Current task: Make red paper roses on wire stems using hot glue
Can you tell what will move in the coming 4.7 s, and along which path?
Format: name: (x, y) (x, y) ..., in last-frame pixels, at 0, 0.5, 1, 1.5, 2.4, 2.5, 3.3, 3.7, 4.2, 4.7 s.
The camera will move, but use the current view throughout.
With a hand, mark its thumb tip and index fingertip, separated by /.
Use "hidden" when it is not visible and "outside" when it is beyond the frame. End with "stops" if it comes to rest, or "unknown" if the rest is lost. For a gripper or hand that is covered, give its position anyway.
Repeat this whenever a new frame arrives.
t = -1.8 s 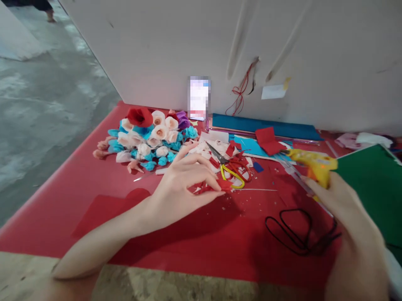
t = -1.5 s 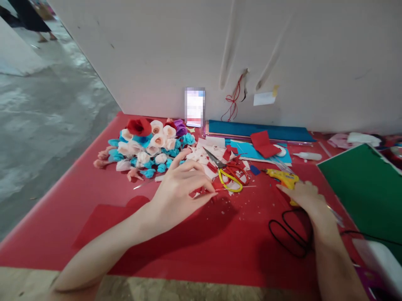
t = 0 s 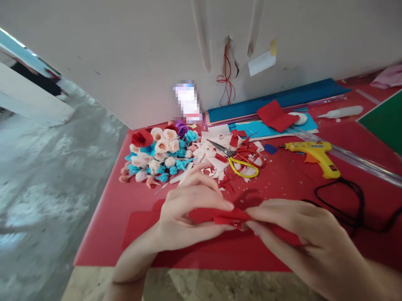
red paper rose on a wire stem: (230, 218) (234, 209) (234, 204) (235, 204) (237, 202) (237, 202) (235, 203) (234, 204) stops
left hand: (231, 224)/(232, 207) (241, 219)/(233, 209) (238, 212)/(234, 208) stops
right hand: (257, 216)/(245, 216) (257, 216)/(249, 216) (256, 215)/(248, 215) (251, 211)/(242, 211) (252, 208)/(246, 213) (252, 208)/(247, 215) (250, 209)/(244, 212) (248, 209)/(242, 209) (251, 211)/(243, 210) (247, 210)/(240, 204)

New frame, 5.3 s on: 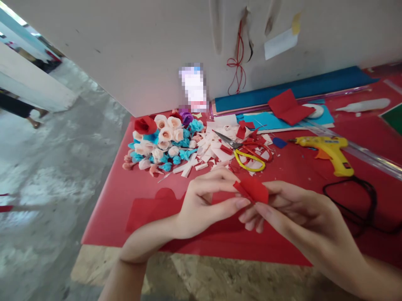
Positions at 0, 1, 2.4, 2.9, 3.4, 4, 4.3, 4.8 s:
red paper rose on a wire stem: (252, 191) (249, 189) (240, 190) (242, 195) (239, 195) (267, 182) (266, 180) (246, 202)
left hand: (249, 203)/(252, 203) (251, 203)/(253, 197) (253, 204)/(235, 200) (254, 207)/(246, 205) (252, 204)/(245, 204) (249, 199)/(255, 199) (245, 198)/(254, 200) (250, 215)/(262, 198)
right hand: (252, 206)/(246, 202) (249, 206)/(237, 206) (248, 209)/(247, 206) (254, 207)/(251, 204) (253, 209)/(246, 204) (271, 200)/(269, 195) (272, 197)/(269, 191) (266, 212)/(259, 220)

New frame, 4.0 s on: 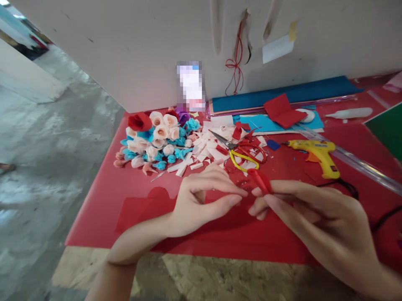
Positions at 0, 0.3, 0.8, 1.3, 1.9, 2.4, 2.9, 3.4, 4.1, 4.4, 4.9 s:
yellow hot glue gun: (318, 150) (318, 150) (318, 150) (318, 150) (318, 150) (318, 150) (318, 150) (318, 150) (318, 150) (318, 150) (338, 145)
red paper rose on a wire stem: (261, 182) (261, 181) (240, 202) (240, 204) (240, 204) (239, 201) (237, 201) (237, 199) (234, 193) (233, 189) (227, 182)
left hand: (243, 199)/(250, 199) (240, 198)/(248, 200) (244, 215)/(256, 198) (247, 215)/(248, 206) (248, 215)/(248, 208) (247, 206)/(247, 205) (243, 205)/(246, 204) (244, 201)/(245, 201) (238, 196)/(241, 195) (233, 189)/(238, 191) (229, 182)/(230, 183)
right hand: (265, 201)/(263, 196) (265, 197)/(263, 192) (259, 212)/(252, 219) (258, 210)/(250, 221) (258, 213)/(252, 222) (258, 209)/(251, 212) (257, 206)/(250, 212) (255, 201)/(251, 204) (265, 197)/(263, 194) (327, 152)/(329, 141) (329, 155)/(324, 153)

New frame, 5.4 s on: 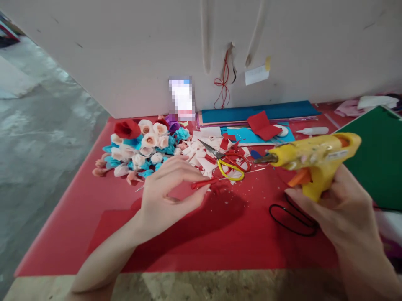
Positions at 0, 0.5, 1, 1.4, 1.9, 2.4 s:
yellow hot glue gun: (317, 159) (291, 175) (287, 172) (269, 176) (264, 175) (264, 175)
red paper rose on a wire stem: (202, 183) (206, 175) (204, 181) (202, 186) stops
left hand: (205, 184)/(208, 184) (208, 175)/(210, 175) (209, 181)/(211, 181) (211, 184)/(211, 186) stops
right hand: (285, 184)/(302, 175) (258, 181)/(286, 191) (261, 183)/(293, 202) (260, 186)/(291, 201) stops

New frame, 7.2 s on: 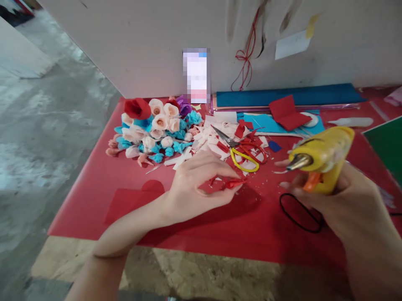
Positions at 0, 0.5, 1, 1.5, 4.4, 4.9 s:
yellow hot glue gun: (327, 153) (307, 166) (312, 175) (312, 182) hidden hidden
red paper rose on a wire stem: (233, 184) (234, 186) (238, 199) (236, 203) (224, 170) (225, 170)
left hand: (237, 183)/(239, 180) (242, 191)/(246, 187) (246, 204)/(248, 199) (243, 214)/(241, 201) (236, 181)/(231, 176) (233, 180)/(234, 167)
right hand: (288, 184)/(303, 176) (274, 188)/(282, 184) (276, 197)/(279, 189) (281, 200)/(281, 192) unknown

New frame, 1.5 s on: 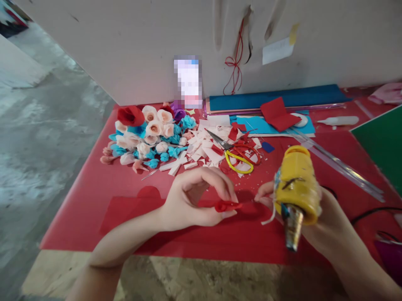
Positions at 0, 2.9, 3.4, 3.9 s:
yellow hot glue gun: (298, 182) hidden hidden (294, 166)
red paper rose on a wire stem: (227, 206) (211, 175) (211, 175) (213, 178)
left hand: (232, 216)/(228, 204) (222, 185)/(218, 180) (219, 184)/(220, 172) (218, 185)/(221, 175)

